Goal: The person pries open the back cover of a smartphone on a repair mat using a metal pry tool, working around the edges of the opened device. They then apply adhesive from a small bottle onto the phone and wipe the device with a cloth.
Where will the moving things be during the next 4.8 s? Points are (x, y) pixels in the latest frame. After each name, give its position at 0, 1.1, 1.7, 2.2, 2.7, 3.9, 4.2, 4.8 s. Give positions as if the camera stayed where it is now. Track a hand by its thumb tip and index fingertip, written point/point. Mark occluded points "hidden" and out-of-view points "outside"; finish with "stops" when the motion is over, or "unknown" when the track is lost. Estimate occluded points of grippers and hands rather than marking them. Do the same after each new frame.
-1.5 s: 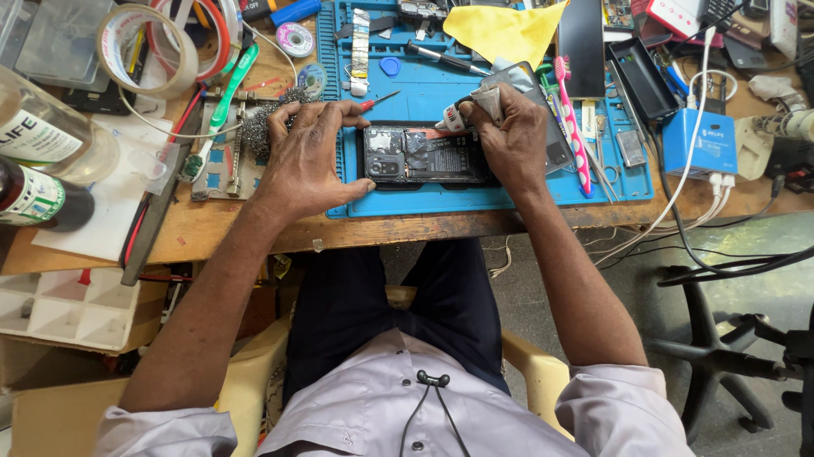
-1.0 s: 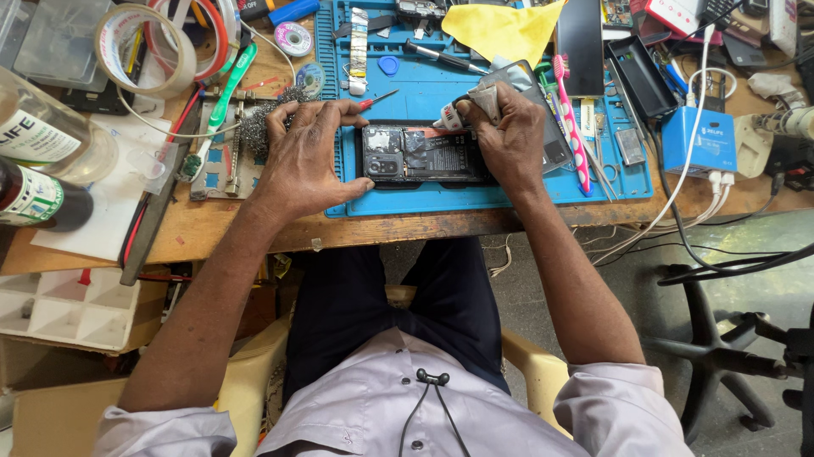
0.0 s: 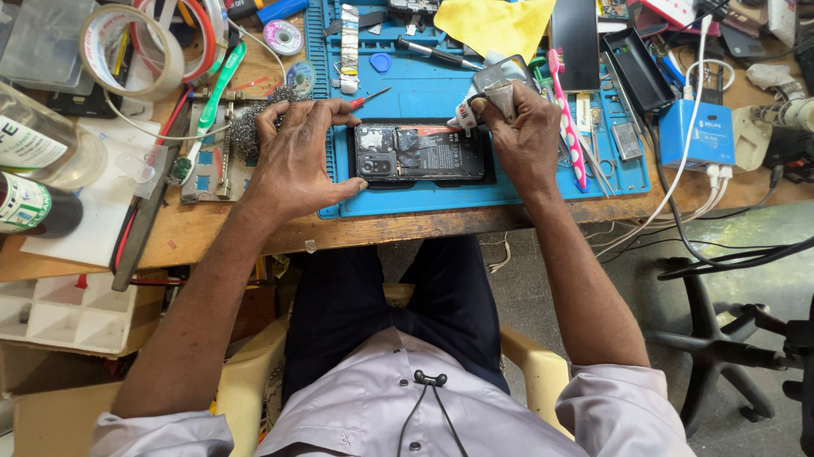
small glue tube with white nozzle: (482, 108) (505, 113) (504, 114) (512, 115) (513, 129) (514, 147) (509, 160) (513, 169)
right hand: (475, 101)/(487, 107) (499, 102)/(508, 109) (497, 106)/(510, 114) (502, 108)/(517, 118) (505, 125)/(514, 122) (505, 145)/(517, 135) (505, 163)/(513, 146) (505, 171)/(513, 159)

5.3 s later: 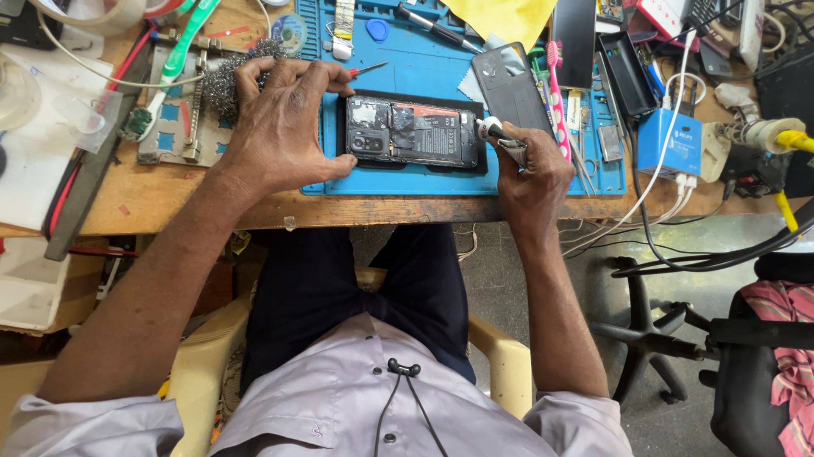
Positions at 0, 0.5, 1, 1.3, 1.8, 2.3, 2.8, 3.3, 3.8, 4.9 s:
small glue tube with white nozzle: (502, 137) (504, 155) (504, 168) (504, 169) (504, 172) (507, 184) (507, 186) (560, 211) (534, 212) (568, 232)
left hand: (346, 168)/(346, 80) (347, 167)/(345, 78) (346, 168)/(347, 78) (348, 167)/(348, 78) (348, 168)/(349, 78) (346, 165)/(349, 79) (347, 167)/(347, 79) (234, 50)/outside (84, 11)/outside (412, 66)/(422, 53)
right hand: (494, 139)/(506, 128) (497, 156)/(507, 146) (496, 170)/(506, 161) (497, 173)/(507, 163) (499, 175)/(507, 165) (499, 183)/(507, 171) (498, 189)/(509, 179) (572, 214)/(561, 215) (548, 216)/(536, 216) (584, 239)/(576, 227)

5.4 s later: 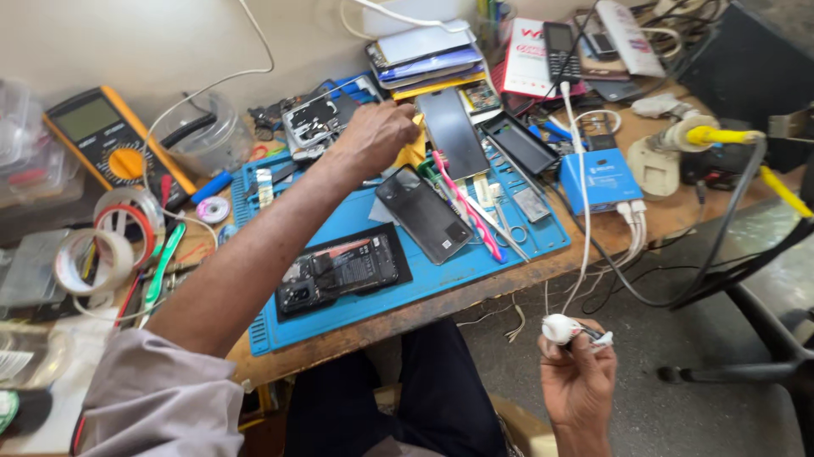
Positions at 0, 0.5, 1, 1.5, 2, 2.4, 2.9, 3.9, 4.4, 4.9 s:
small glue tube with white nozzle: (570, 331) (556, 332) (555, 340) (553, 328) (518, 313) (483, 276) (402, 285) (552, 302) (552, 326) (539, 325)
yellow cloth: (411, 147) (393, 133) (398, 162) (398, 137) (403, 150) stops
left hand: (407, 137)/(413, 141) (403, 160)/(425, 156) (398, 138)/(410, 138) (365, 123)/(392, 99) (139, 183)/(164, 173) (69, 204)/(60, 197) (137, 364)/(128, 355) (263, 328)/(254, 295) (361, 202)/(365, 199) (367, 199)/(360, 198)
right hand: (583, 340)/(576, 328) (568, 338)/(561, 327) (569, 347)/(560, 335) (563, 331)/(546, 323) (526, 313)/(506, 311) (495, 278)/(483, 269) (416, 300)/(411, 280) (567, 321)/(558, 295) (561, 345)/(561, 324) (551, 342)/(552, 322)

